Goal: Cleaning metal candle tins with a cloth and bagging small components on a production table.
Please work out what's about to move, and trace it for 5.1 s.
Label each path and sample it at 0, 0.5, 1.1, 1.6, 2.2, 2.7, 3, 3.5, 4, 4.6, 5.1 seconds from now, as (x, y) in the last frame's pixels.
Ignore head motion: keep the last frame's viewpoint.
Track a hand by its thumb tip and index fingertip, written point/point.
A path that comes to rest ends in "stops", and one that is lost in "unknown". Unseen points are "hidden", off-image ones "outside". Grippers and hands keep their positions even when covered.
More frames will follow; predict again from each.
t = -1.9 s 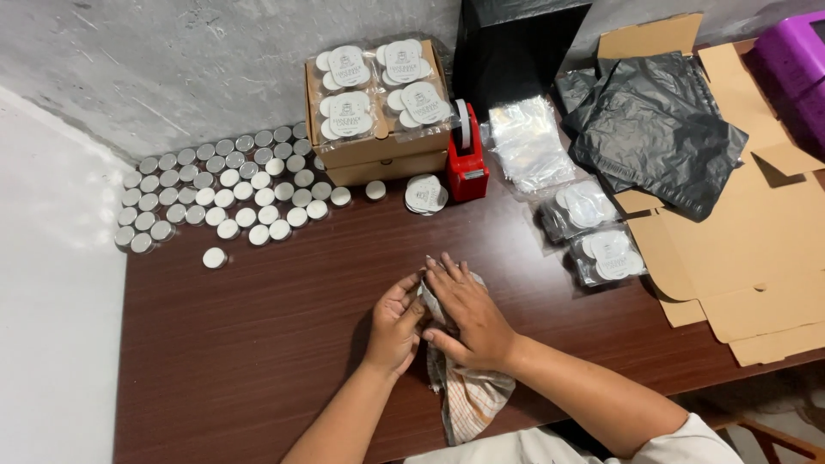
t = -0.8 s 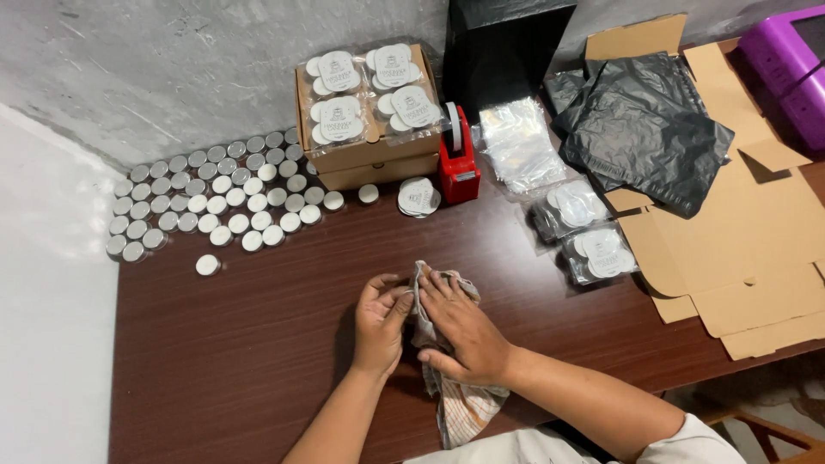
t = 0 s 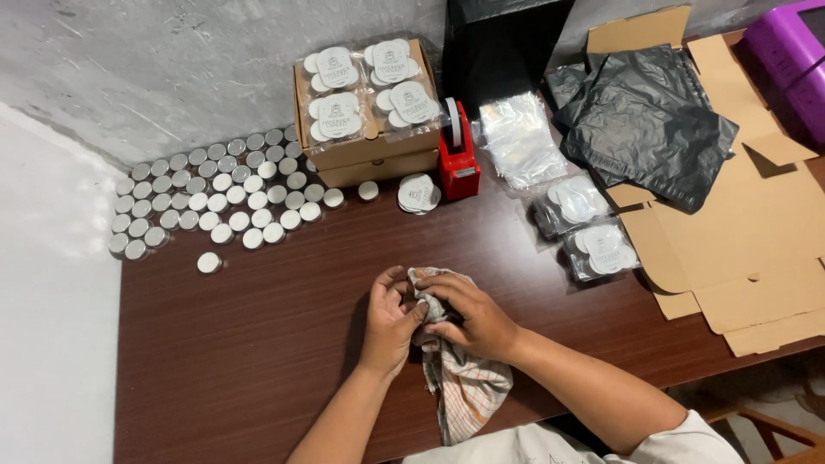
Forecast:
checkered cloth: (464, 363) (464, 359) (462, 369) (462, 376) (460, 380) (462, 381) (463, 378) (463, 384) (461, 381) (465, 374) (464, 372)
small round candle tin: (421, 303) (430, 304) (423, 300) (416, 296) (407, 291) (407, 293) (406, 294) (405, 295) hidden hidden hidden
left hand: (427, 302)/(399, 268) (433, 300)/(431, 288) (424, 301)/(423, 277) (420, 298)/(423, 284) (409, 289)/(415, 270) (436, 321)/(421, 284) (431, 316)/(418, 284) (408, 299)/(407, 281) (431, 297)/(429, 281) (441, 298)/(439, 293) (425, 294)/(430, 282)
right hand: (424, 328)/(420, 290) (448, 296)/(442, 294) (429, 320)/(421, 274) (423, 343)/(413, 292) (419, 357)/(413, 294) (431, 365)/(413, 313) (431, 358)/(415, 304) (415, 367)/(409, 299) (412, 361)/(413, 285) (419, 347)/(422, 270) (421, 344)/(421, 275)

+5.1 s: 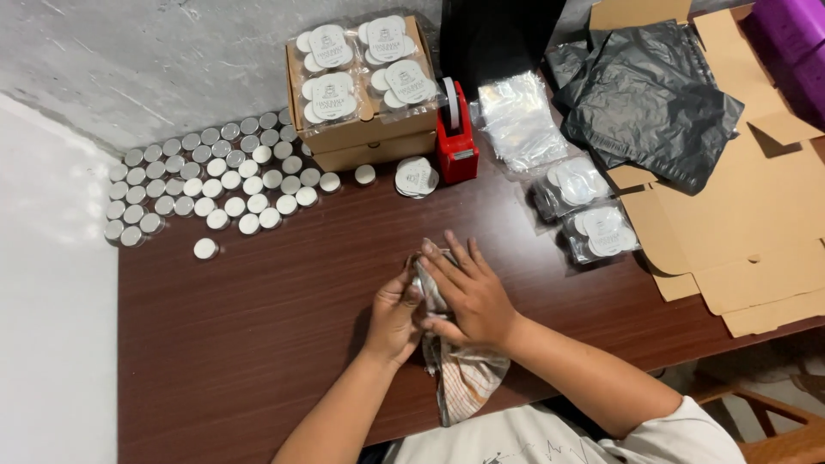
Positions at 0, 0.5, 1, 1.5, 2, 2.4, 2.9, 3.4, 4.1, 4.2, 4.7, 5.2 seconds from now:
checkered cloth: (462, 356) (461, 367) (460, 362) (464, 356) (459, 362) (468, 333) (466, 358) (467, 354) (468, 353) (469, 344) stops
small round candle tin: hidden (405, 272) (402, 273) (400, 274) (398, 275) (404, 295) (416, 301) (418, 294) (423, 284) (426, 287) (434, 293) (425, 286)
left hand: (423, 279)/(428, 267) (398, 271)/(409, 257) (422, 272)/(423, 264) (421, 282)/(427, 267) (380, 275)/(396, 263) (385, 270)/(417, 280) (399, 276)/(422, 287) (406, 273)/(428, 269) (423, 289)/(423, 269) (426, 290)/(424, 268) (442, 304)/(430, 273) (427, 293)/(420, 266)
right hand: (419, 329)/(419, 260) (414, 357)/(406, 285) (415, 348)/(412, 269) (422, 326)/(420, 260) (427, 339)/(408, 325) (479, 264)/(470, 253) (422, 312)/(413, 303) (425, 305)/(421, 300) (433, 307)/(426, 304) (444, 283)/(438, 277) (454, 281)/(444, 276) (449, 277)/(439, 268)

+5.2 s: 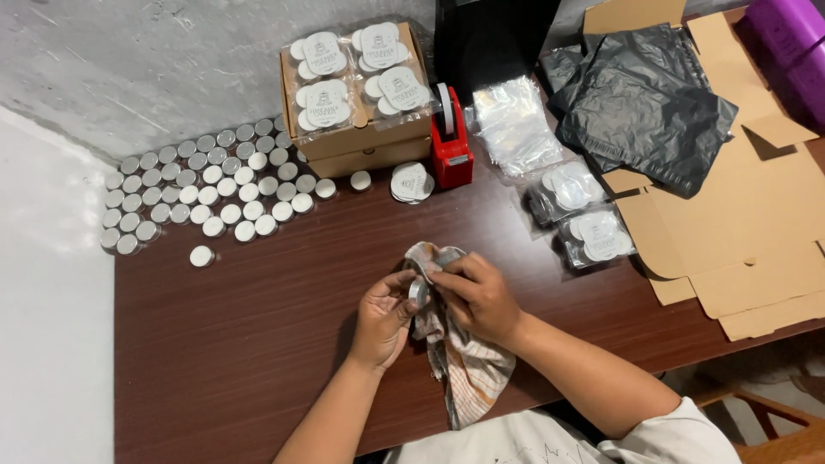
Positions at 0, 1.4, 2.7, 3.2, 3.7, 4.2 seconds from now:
checkered cloth: (464, 345) (464, 340) (460, 342) (459, 340) (461, 354) (449, 364)
small round candle tin: (418, 293) (490, 218) stops
small round candle tin: (361, 180) (361, 180) (361, 180) (364, 211) hidden hidden
left hand: (420, 299)/(413, 272) (428, 323)/(426, 321) (394, 258)/(403, 253) (374, 222)/(370, 206) (394, 268)/(408, 266) (378, 271)/(407, 266)
right hand: (441, 283)/(432, 275) (492, 221)/(500, 208) (433, 282)/(429, 280) (435, 281)/(432, 278) (417, 302)/(411, 295) (397, 338)/(383, 290)

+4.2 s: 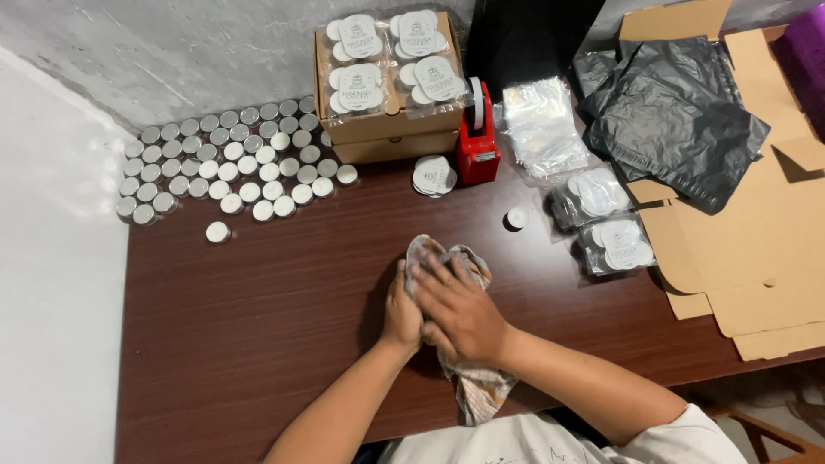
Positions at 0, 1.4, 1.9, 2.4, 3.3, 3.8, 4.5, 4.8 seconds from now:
checkered cloth: (469, 361) (465, 335) (474, 337) (479, 344) (480, 335) (479, 346) (474, 337) (472, 338)
small round candle tin: hidden hidden (431, 287) (431, 287) (431, 288) (437, 291) (415, 292) (416, 295)
left hand: (399, 263)/(427, 260) (397, 262)/(432, 266) (449, 306)/(428, 272) (464, 330)/(434, 303) (448, 311)/(433, 280) (437, 301)/(432, 279) (392, 267)/(417, 269) (401, 258)/(428, 272)
right hand: (418, 331)/(406, 282) (418, 362)/(407, 305) (464, 281)/(463, 260) (458, 304)/(440, 302) (472, 272)/(460, 268) (452, 299)/(446, 284) (428, 337)/(418, 296) (424, 338)/(420, 288)

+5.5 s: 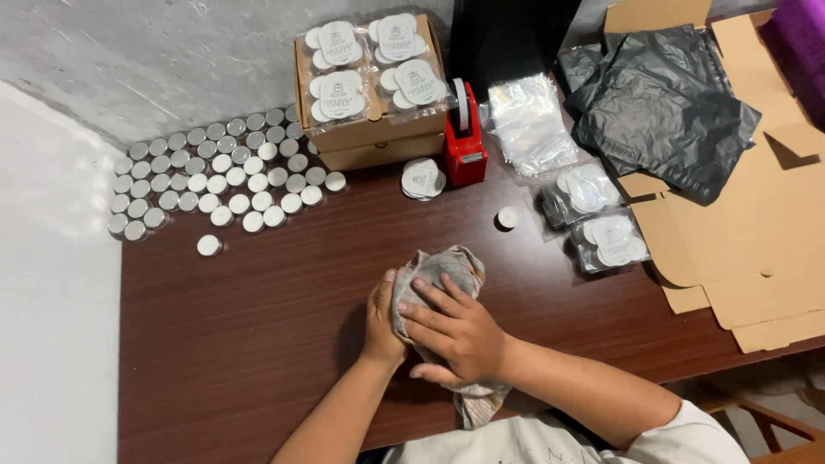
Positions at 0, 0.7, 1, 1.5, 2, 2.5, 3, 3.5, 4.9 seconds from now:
checkered cloth: (454, 333) (455, 336) (453, 334) (457, 335) (458, 335) (464, 333) (468, 344) (470, 349) (465, 337)
small round candle tin: hidden hidden hidden hidden hidden (411, 286) (437, 293) hidden (409, 286)
left hand: (386, 273)/(409, 291) (400, 269)/(417, 290) (402, 263)/(427, 287) (394, 271)/(417, 289) (399, 263)/(423, 290) (391, 271)/(415, 271) (453, 312)/(439, 278) (452, 325)/(439, 290) (412, 293)/(412, 277)
right hand: (412, 369)/(402, 316) (413, 356)/(410, 292) (410, 374)/(395, 311) (407, 356)/(403, 298) (415, 346)/(408, 288) (491, 284)/(485, 289) (457, 297)/(441, 292) (453, 309)/(432, 302) (422, 357)/(412, 291)

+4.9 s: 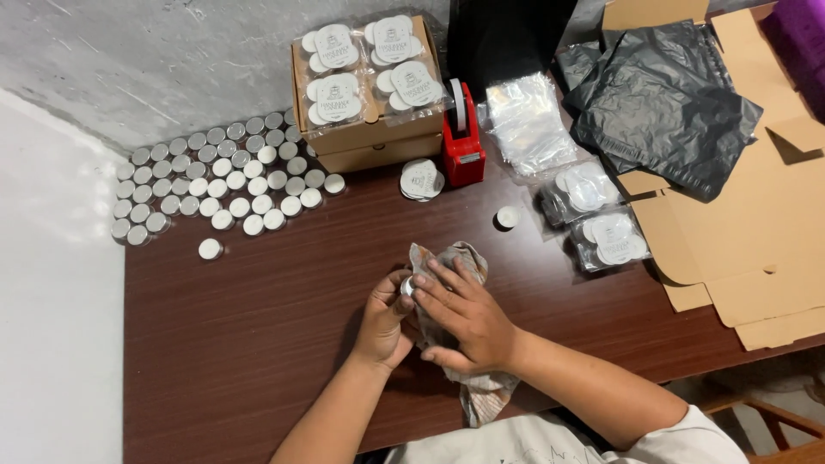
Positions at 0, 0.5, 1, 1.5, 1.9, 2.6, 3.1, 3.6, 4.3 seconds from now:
checkered cloth: (464, 338) (463, 335) (466, 336) (468, 348) (460, 335) (451, 339) (442, 340) (447, 344) (436, 363)
small round candle tin: (409, 287) (418, 292) (427, 296) (436, 300) (485, 234) (476, 227) stops
small round candle tin: (209, 249) (209, 249) (209, 249) (209, 249) (209, 249) (209, 249) (263, 281) (314, 311) (394, 304)
left hand: (412, 294)/(412, 278) (426, 302)/(422, 290) (461, 319)/(447, 300) (450, 305)/(442, 294) (449, 327)/(447, 288) (439, 325)/(439, 297) (233, 248)/(211, 229) (328, 315)/(316, 287) (379, 279)/(410, 285)
right hand: (421, 358)/(411, 292) (420, 363)/(413, 291) (429, 351)/(425, 275) (445, 323)/(437, 292) (486, 247)/(487, 224) (456, 283)/(454, 262) (433, 296)/(428, 292) (450, 283)/(439, 274) (415, 333)/(403, 317)

